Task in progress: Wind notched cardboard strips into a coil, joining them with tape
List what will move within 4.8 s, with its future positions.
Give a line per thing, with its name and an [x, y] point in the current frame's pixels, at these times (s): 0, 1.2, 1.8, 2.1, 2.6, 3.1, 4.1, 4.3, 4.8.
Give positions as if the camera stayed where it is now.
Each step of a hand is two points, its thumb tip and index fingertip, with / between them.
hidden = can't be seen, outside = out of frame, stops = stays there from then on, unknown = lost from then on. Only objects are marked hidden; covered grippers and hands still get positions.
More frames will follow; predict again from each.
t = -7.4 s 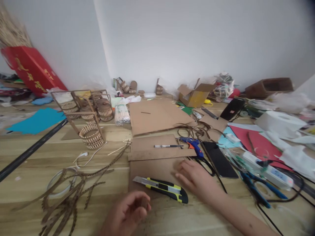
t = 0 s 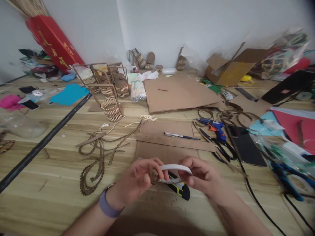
small cardboard coil: [154, 176] [140, 171] [147, 182] [152, 178] [170, 186] [166, 175] [162, 168] [161, 167] [165, 169]
white tape roll: [175, 173] [165, 170] [167, 174] [165, 162] [162, 162] [154, 156] [157, 160] [152, 149] [148, 140]
small white piece of tape with backing: hidden hidden hidden hidden hidden [169, 159] [191, 154] [186, 149] [175, 150]
left hand: [151, 178]/[162, 184] [135, 166]/[145, 180] [145, 177]/[153, 192] [160, 192]/[167, 187] [177, 198]/[177, 186] [171, 179]/[169, 173] [174, 186]/[171, 178] [162, 168]/[163, 165] [166, 172]/[167, 170]
right hand: [183, 178]/[181, 177] [184, 176]/[179, 183] [183, 179]/[179, 184] [181, 162]/[177, 157] [177, 164]/[175, 163] [188, 160]/[184, 158] [188, 158]/[187, 161] [190, 154]/[187, 148] [172, 169]/[173, 149]

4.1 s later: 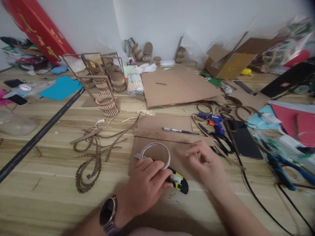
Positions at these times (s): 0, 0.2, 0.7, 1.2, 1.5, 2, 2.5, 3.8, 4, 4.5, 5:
small cardboard coil: [160, 163] [160, 162] [164, 165] [165, 168] [165, 169] [166, 171] [165, 171] [163, 171] [164, 171] [164, 169] [165, 175]
white tape roll: [155, 157] [150, 144] [146, 135] stops
small white piece of tape with backing: [190, 149] [185, 144] [174, 146] [175, 147] [180, 154] [175, 168] [171, 168] [168, 165] [169, 165] [167, 165] [167, 174]
left hand: [173, 182]/[170, 174] [161, 163]/[161, 160] [165, 168]/[165, 166] [167, 171]/[168, 167] [167, 169]/[168, 167] [170, 174]/[172, 170] [169, 173]/[171, 169] [163, 171]/[171, 167] [164, 172]/[171, 168] [163, 170]/[172, 165] [169, 176]/[167, 160]
right hand: [187, 153]/[186, 156] [189, 149]/[186, 143] [170, 165]/[172, 145] [171, 166]/[174, 145] [173, 174]/[181, 153] [179, 166]/[176, 167] [173, 169]/[173, 167] [167, 169]/[166, 161] [171, 170]/[173, 166] [169, 173]/[165, 170] [166, 177]/[159, 171]

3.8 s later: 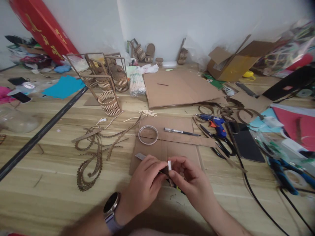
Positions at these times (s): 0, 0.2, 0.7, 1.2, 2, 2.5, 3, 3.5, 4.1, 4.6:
small white piece of tape with backing: [169, 165] [171, 165] [168, 166] [169, 174] [167, 166] stops
left hand: [164, 171]/[172, 168] [166, 172]/[173, 169] [164, 170]/[174, 166] [171, 177]/[169, 160] [169, 166]/[167, 161] stops
right hand: [169, 170]/[167, 161] [172, 170]/[174, 167] [171, 174]/[167, 170] [168, 178]/[161, 171] [173, 168]/[167, 170] [171, 168]/[168, 171] [171, 170]/[168, 174] [172, 167]/[165, 168] stops

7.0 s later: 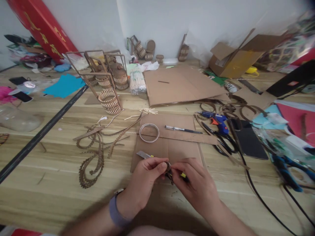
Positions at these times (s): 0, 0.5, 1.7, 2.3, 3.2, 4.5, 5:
small cardboard coil: [168, 168] [169, 170] [171, 175] [169, 171] [173, 185] [183, 182] [176, 175]
small white piece of tape with backing: [169, 165] hidden [216, 161] stops
left hand: [170, 164]/[169, 161] [171, 168]/[171, 164] [175, 171]/[170, 157] [172, 167]/[169, 157] [175, 187]/[170, 172] [172, 178]/[178, 181] [173, 178]/[173, 167]
right hand: [174, 168]/[171, 171] [179, 164]/[177, 171] [224, 160]/[218, 156] [179, 184]/[171, 191] [183, 184]/[177, 190] [181, 183]/[185, 187] [172, 176]/[176, 175]

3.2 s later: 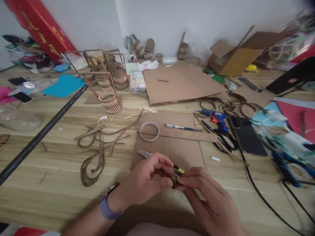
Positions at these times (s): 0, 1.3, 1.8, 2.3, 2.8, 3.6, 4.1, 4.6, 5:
small cardboard coil: [174, 182] [184, 178] [177, 172] [175, 177] [116, 167] [159, 184] [168, 184] [167, 179] [167, 170]
long notched cardboard strip: [101, 143] [101, 143] [101, 143] [101, 143] [99, 147] [195, 141] [203, 155] [206, 155] [211, 165]
left hand: [176, 184]/[171, 170] [173, 175]/[178, 177] [173, 175]/[173, 165] [175, 179]/[177, 174] [117, 168]/[117, 166] [155, 185]/[161, 176] [167, 189]/[169, 178] [168, 184]/[169, 174] [166, 172]/[168, 170]
right hand: [184, 181]/[178, 186] [182, 180]/[186, 183] [173, 173]/[177, 172] [171, 182]/[172, 166] [170, 171]/[164, 165] [184, 192]/[173, 185] [181, 165]/[176, 154] [178, 165]/[173, 161] [172, 167]/[168, 164]

